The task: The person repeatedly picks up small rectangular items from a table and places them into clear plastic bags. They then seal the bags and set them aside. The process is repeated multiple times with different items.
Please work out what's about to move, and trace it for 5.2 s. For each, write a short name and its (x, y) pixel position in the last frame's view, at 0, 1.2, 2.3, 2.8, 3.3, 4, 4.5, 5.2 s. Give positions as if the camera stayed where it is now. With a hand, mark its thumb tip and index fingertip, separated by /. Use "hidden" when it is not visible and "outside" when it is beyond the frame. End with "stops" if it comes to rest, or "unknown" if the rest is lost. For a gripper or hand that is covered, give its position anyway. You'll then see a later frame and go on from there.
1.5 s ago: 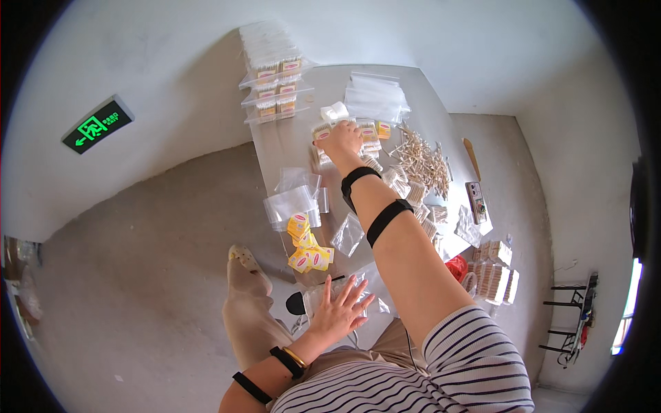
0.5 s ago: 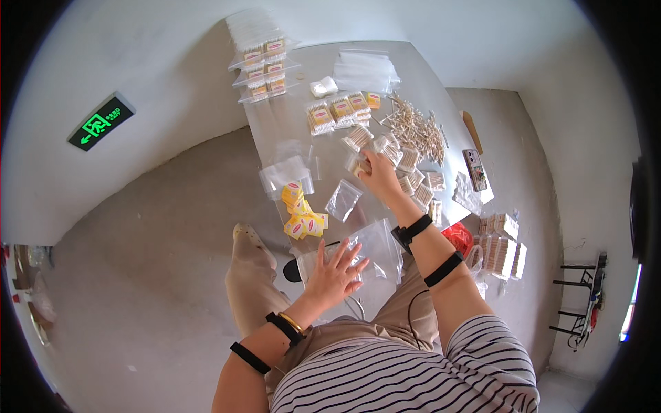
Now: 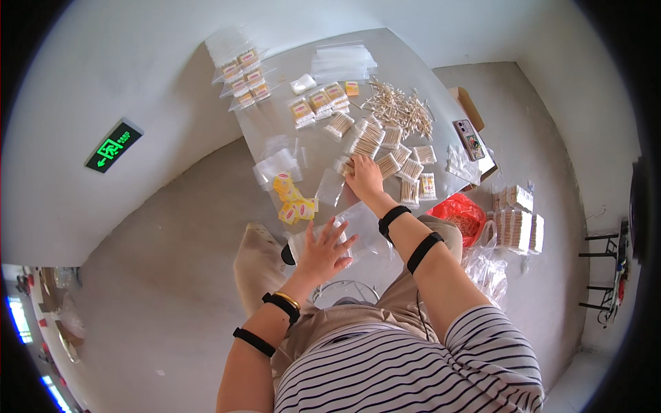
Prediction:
yellow-label cotton swab pack: (347, 167) (337, 233) (337, 234) (335, 234) (333, 233) (329, 231) (331, 229) hidden
left hand: (350, 261)/(355, 237) (337, 264)/(349, 238) (350, 237)/(340, 203) (354, 233)/(346, 200) (356, 204)/(350, 202) (330, 253)/(320, 205) (334, 250)/(322, 212) (345, 252)/(339, 216)
right hand: (347, 174)/(352, 156) (342, 231)/(329, 223) (346, 244)/(340, 223) (340, 242)/(334, 219) (342, 239)/(337, 222) (341, 239)/(328, 213) (338, 237)/(329, 214) (342, 235)/(343, 219)

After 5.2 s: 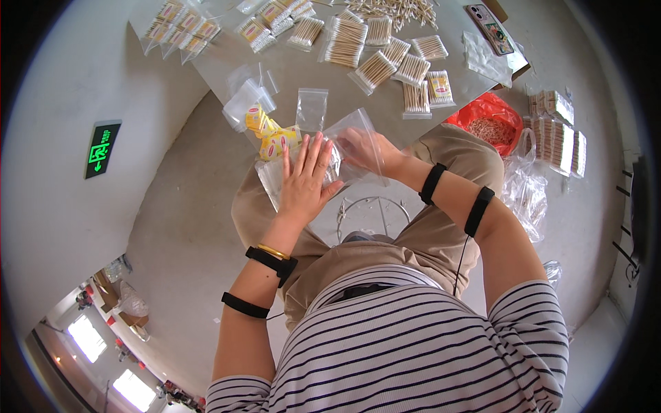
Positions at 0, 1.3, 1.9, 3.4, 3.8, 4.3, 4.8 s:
large clear zip bag of swab packs: (320, 161) (333, 154) (326, 168) (324, 154) (315, 160) stops
yellow-label cotton swab pack: (253, 31) (253, 31) (253, 32) (400, 158) (361, 165) (352, 169) (349, 168)
left hand: (344, 183)/(329, 141) (348, 182)/(345, 146) (352, 183)/(354, 146) (344, 172)/(345, 138) (344, 180)/(337, 141) stops
right hand: (343, 159)/(341, 139) (375, 78)/(374, 74) (259, 38)/(270, 20) (394, 152)/(385, 134) (360, 167)/(343, 154) (350, 172)/(329, 158) (352, 173)/(337, 155)

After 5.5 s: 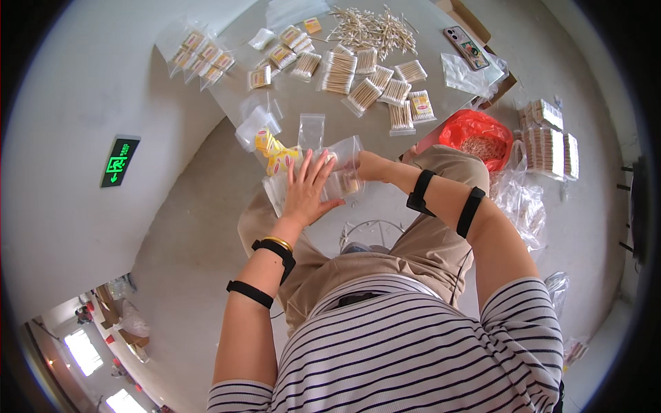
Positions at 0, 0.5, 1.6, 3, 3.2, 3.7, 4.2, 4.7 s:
yellow-label cotton swab pack: (346, 183) (346, 182) hidden (326, 195) (327, 195) hidden hidden hidden
left hand: (343, 203)/(332, 159) (344, 199)/(341, 157) (382, 192)/(369, 152) (340, 203)/(316, 161) (342, 204)/(316, 160) (340, 197)/(318, 158) (341, 194)/(323, 158) (270, 194)/(260, 192)
right hand: (349, 177)/(343, 172) (347, 177)/(350, 171) (341, 187)/(331, 177) (343, 201)/(339, 190) (340, 201)/(337, 191) (344, 186)/(336, 168) (349, 187)/(336, 166) (346, 192)/(338, 164)

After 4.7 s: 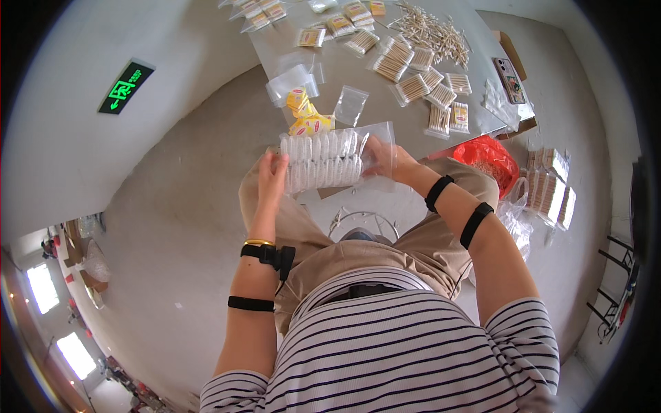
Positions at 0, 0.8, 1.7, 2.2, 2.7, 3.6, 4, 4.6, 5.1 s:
left hand: (287, 156)/(274, 152) (315, 164)/(299, 152) (365, 174)/(361, 134) (367, 178)/(359, 133) (368, 184)/(359, 133) (369, 184)/(358, 131) (370, 183)/(360, 130) (299, 169)/(273, 151) (328, 188)/(295, 155)
right hand: (365, 176)/(364, 146) (380, 167)/(373, 137) (378, 178)/(359, 149) (375, 169)/(362, 153) (366, 167)/(364, 157) (368, 178)/(360, 164) (375, 175)/(362, 155) (372, 174)/(362, 152) (378, 173)/(365, 150)

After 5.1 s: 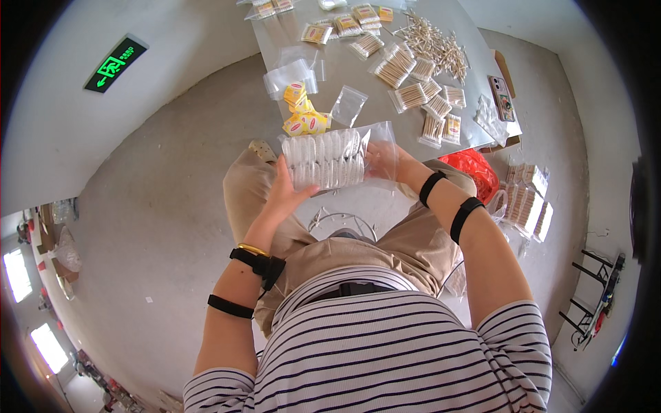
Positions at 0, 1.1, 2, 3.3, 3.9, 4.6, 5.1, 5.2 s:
left hand: (316, 187)/(284, 151) (309, 171)/(292, 152) (325, 174)/(299, 135) (363, 174)/(365, 140) (372, 176)/(373, 140) (368, 173)/(366, 143) (375, 175)/(374, 142) (377, 176)/(375, 141)
right hand: (364, 176)/(354, 152) (364, 162)/(363, 158) (357, 163)/(351, 160) (357, 155)/(352, 139) (365, 152)/(354, 143) (379, 146)/(382, 147) (372, 149)/(365, 143) (370, 146)/(360, 141)

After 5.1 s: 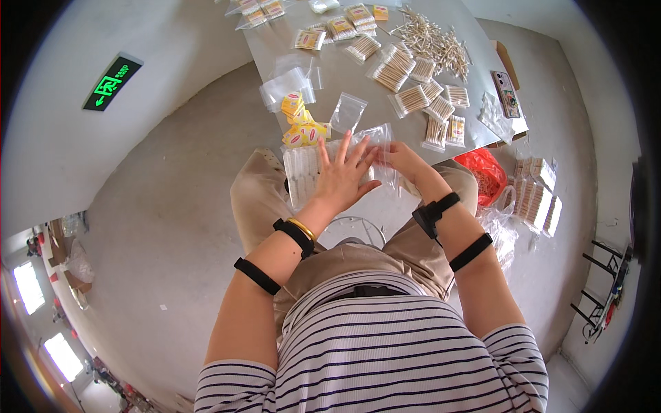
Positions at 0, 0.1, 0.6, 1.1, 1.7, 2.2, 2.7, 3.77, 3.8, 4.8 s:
yellow-label cotton swab pack: (358, 13) (358, 13) (358, 13) (358, 13) (358, 13) (358, 13) (358, 13) (421, 119) (424, 130) (361, 148)
left hand: (378, 184)/(376, 150) (380, 184)/(377, 149) (378, 184)/(377, 151) (376, 181)/(377, 149) (370, 176)/(374, 152) (372, 179)/(375, 144) (372, 184)/(373, 148) (374, 186)/(376, 149) (373, 185)/(376, 148) (362, 183)/(361, 140)
right hand: (375, 155)/(367, 149) (373, 152)/(362, 147) (371, 158)/(358, 149) (373, 163)/(370, 163) (373, 164)/(364, 166) (395, 164)/(392, 168) (379, 60)/(384, 62) (421, 108)/(422, 108) (426, 129)/(426, 127) (367, 151)/(353, 143)

